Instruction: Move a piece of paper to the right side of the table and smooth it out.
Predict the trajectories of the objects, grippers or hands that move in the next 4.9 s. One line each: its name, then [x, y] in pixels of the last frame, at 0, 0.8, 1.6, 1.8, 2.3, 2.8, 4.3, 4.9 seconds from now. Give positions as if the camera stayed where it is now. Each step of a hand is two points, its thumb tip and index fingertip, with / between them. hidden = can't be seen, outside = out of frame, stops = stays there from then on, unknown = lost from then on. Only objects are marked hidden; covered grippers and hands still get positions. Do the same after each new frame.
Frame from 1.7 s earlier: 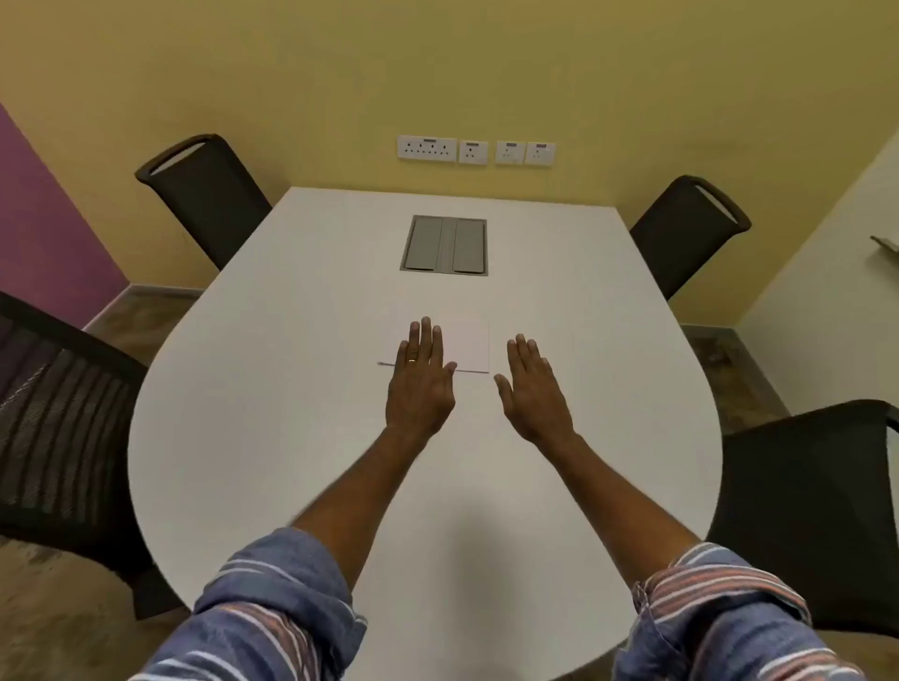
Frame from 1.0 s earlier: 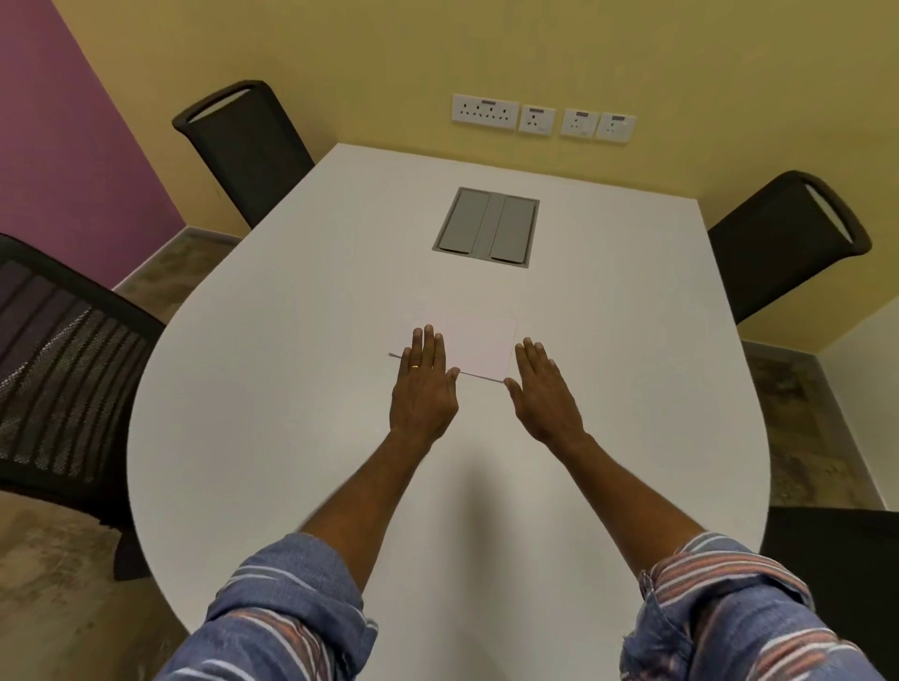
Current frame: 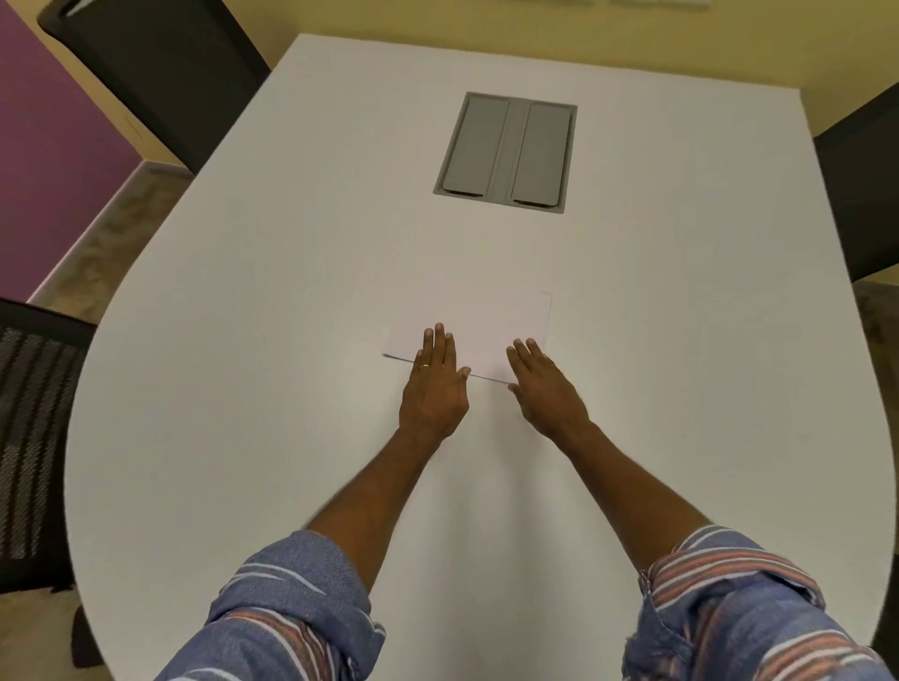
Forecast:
white paper sheet: [471, 327] [471, 327] [468, 321] [466, 327] [489, 372] [555, 449] [714, 564] [687, 539]
left hand: [461, 368]/[444, 338] [474, 370]/[462, 343] [453, 337]/[432, 352] [452, 358]/[437, 350] [463, 397]/[453, 376] [544, 523]/[534, 503] outside/[679, 657] [734, 648]/[702, 620]
right hand: [516, 388]/[517, 352] [538, 405]/[518, 375] [501, 379]/[488, 347] [482, 397]/[470, 367] [550, 363]/[562, 354] [627, 445]/[622, 432] [844, 557]/[812, 550] [793, 540]/[757, 508]

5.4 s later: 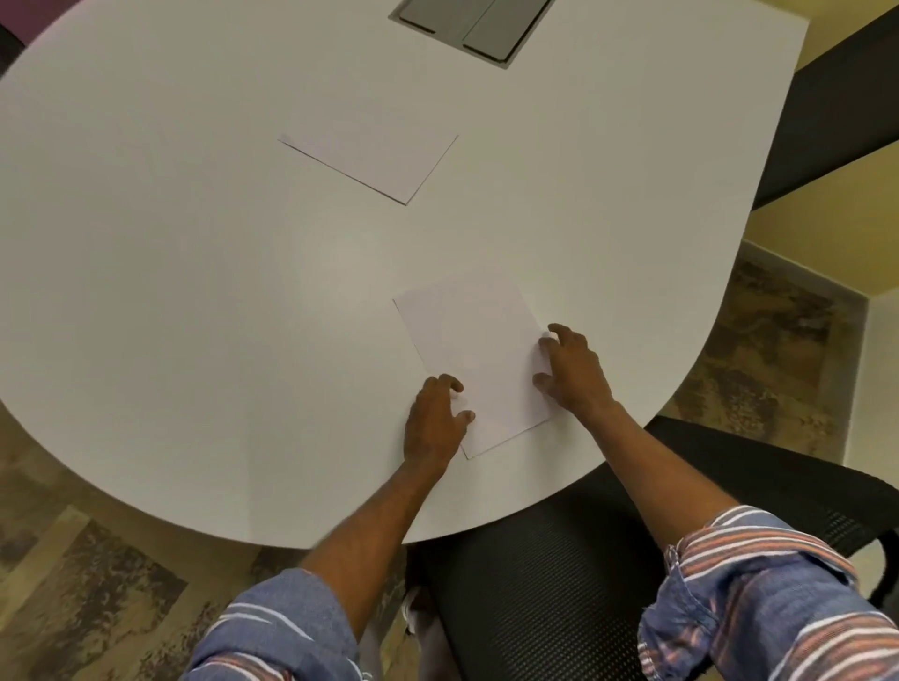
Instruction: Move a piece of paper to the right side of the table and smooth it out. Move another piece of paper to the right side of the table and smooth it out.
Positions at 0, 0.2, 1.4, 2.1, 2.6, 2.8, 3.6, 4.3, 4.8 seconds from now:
left hand: [473, 414]/[461, 392] [492, 420]/[480, 378] [509, 426]/[475, 360] [505, 424]/[474, 356] [498, 417]/[470, 353] [496, 408]/[466, 350] [510, 358]/[483, 291] [840, 490]/[843, 344] outside
right hand: [542, 381]/[548, 345] [518, 389]/[516, 344] [524, 385]/[506, 338] [524, 384]/[508, 337] [524, 380]/[510, 335] [521, 368]/[517, 324] [577, 337]/[607, 276] outside outside

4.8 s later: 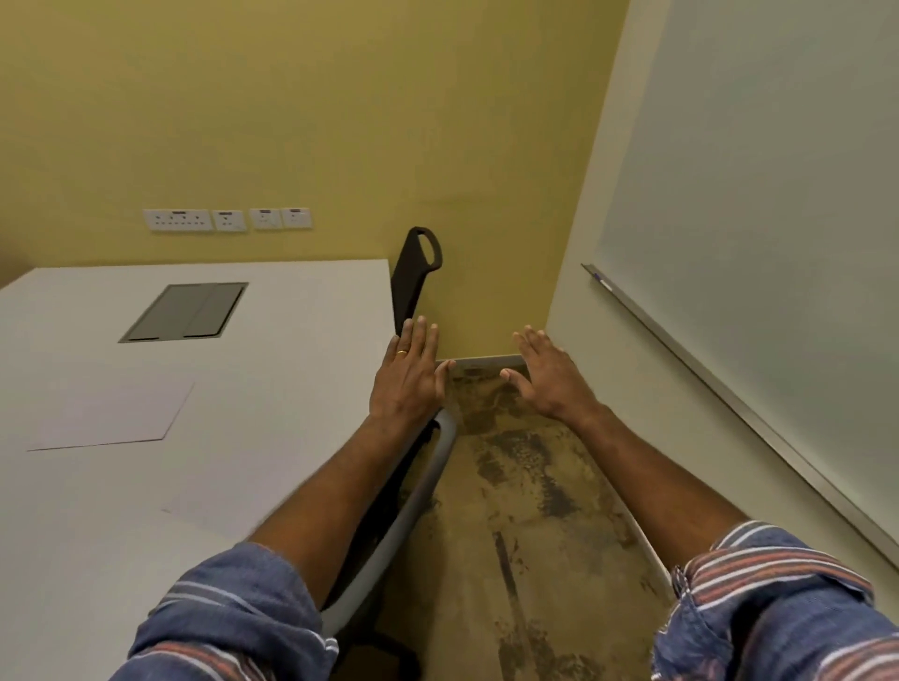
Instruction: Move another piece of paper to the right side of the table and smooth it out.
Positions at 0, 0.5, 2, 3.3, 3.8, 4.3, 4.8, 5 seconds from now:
left hand: [448, 358]/[430, 324] [533, 334]/[517, 303] [451, 254]/[427, 245] [299, 296]/[269, 303] [265, 328]/[235, 331] [221, 358]/[191, 365] [186, 389]/[160, 402] [181, 401]/[167, 418]
right hand: [506, 369]/[521, 332] [580, 344]/[593, 315] [464, 249]/[457, 236] [298, 290]/[277, 284] [265, 310]/[244, 304] [230, 341]/[207, 338] [202, 372]/[177, 372] [195, 381]/[171, 384]

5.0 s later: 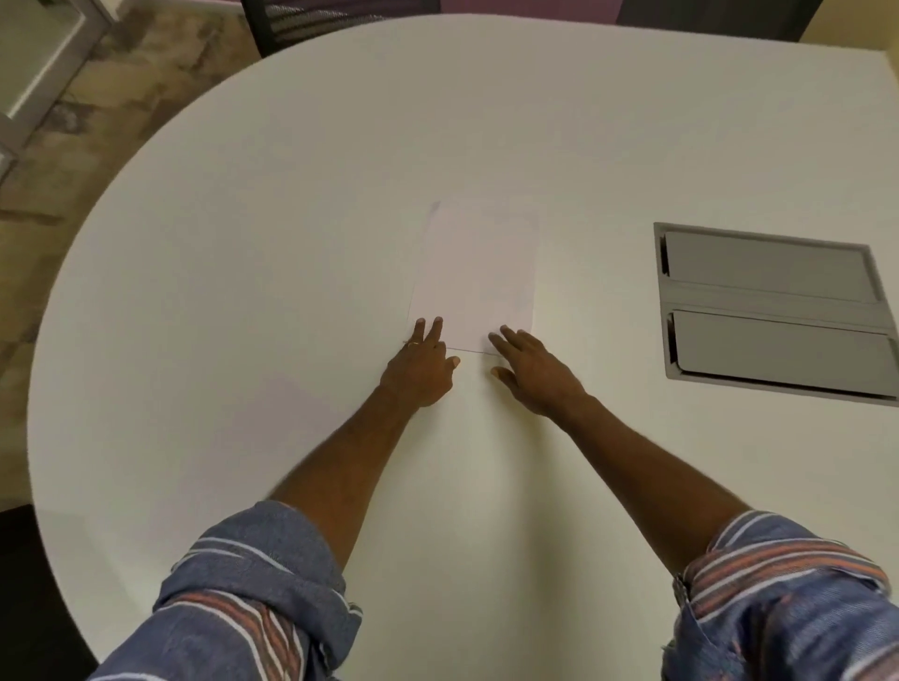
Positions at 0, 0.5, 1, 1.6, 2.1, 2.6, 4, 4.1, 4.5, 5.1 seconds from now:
white paper sheet: [478, 272] [478, 272] [478, 278] [456, 280] [507, 349] [648, 457] [830, 666] [834, 666] [836, 673] [806, 653]
left hand: [451, 357]/[438, 341] [451, 330]/[455, 320] [453, 342]/[444, 322] [406, 314]/[377, 314] [449, 400]/[438, 380] [581, 531]/[558, 494] outside/[770, 679] outside outside outside/[805, 662]
right hand: [496, 369]/[497, 333] [510, 336]/[519, 327] [515, 322]/[528, 312] [527, 322]/[533, 294] [577, 398]/[576, 391] [742, 552]/[747, 520] outside outside outside outside

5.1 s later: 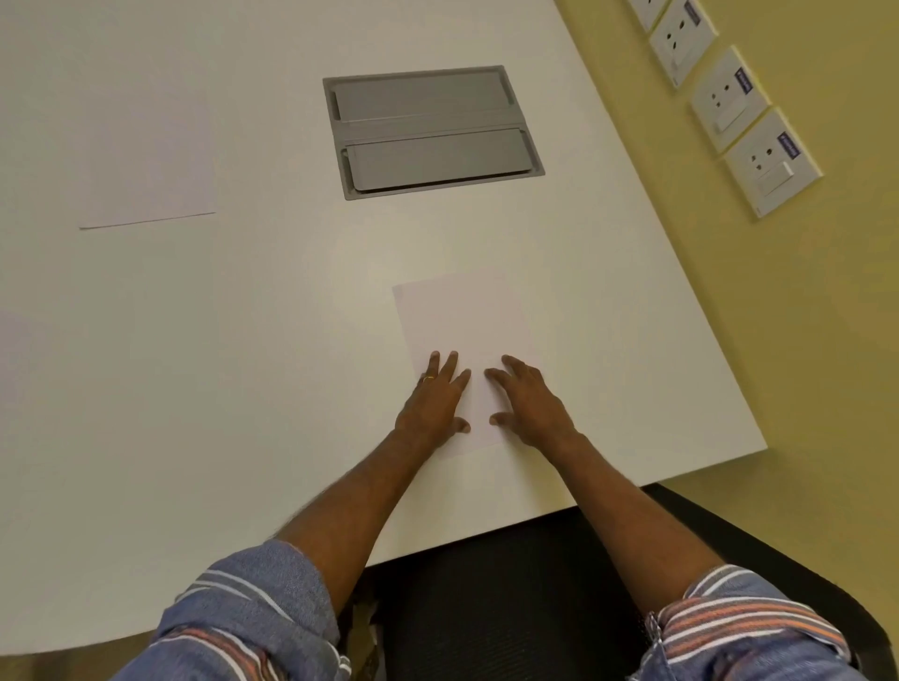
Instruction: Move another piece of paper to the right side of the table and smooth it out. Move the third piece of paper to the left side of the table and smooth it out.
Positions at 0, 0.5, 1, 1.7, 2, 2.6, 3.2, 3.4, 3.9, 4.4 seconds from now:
white paper sheet: [468, 359] [467, 359] [468, 356] [471, 361] [395, 364] stops
left hand: [467, 424]/[463, 364] [463, 422]/[461, 360] [463, 422]/[460, 359] [458, 391]/[449, 347] [441, 362]/[430, 320] [290, 338]/[266, 275] outside outside unknown
right hand: [494, 419]/[494, 368] [492, 420]/[494, 369] [492, 419]/[494, 368] [492, 391]/[500, 352] [489, 361]/[499, 320] [372, 327]/[407, 270] outside/[7, 296] outside outside unknown

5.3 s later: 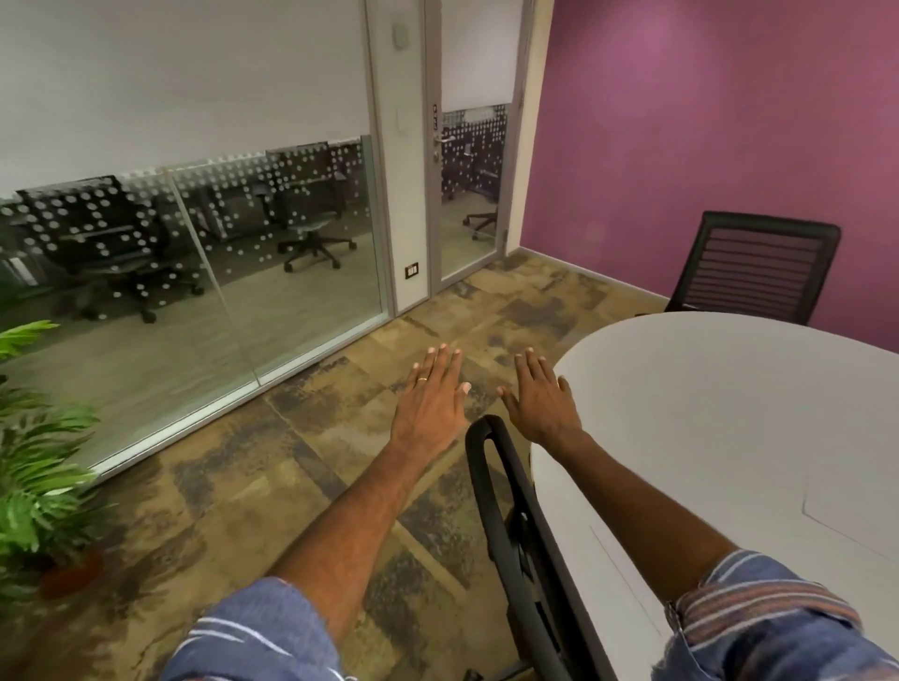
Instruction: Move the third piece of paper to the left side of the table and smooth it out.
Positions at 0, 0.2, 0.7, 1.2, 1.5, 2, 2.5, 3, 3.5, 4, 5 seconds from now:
left hand: [464, 381]/[455, 348] [450, 357]/[447, 327] [466, 306]/[467, 282] [508, 279]/[512, 263] [524, 266]/[533, 252] [571, 259]/[585, 249] [624, 260]/[641, 251] [652, 259]/[675, 253] [697, 276]/[723, 278] [741, 311]/[768, 313] [818, 401]/[846, 411]
right hand: [503, 386]/[522, 355] [491, 363]/[515, 337] [499, 324]/[526, 307] [540, 302]/[566, 293] [557, 291]/[587, 285] [605, 281]/[637, 283] [649, 283]/[681, 290] [667, 284]/[698, 294] [709, 311]/[739, 324] [742, 339]/[773, 355] [818, 448]/[843, 476]

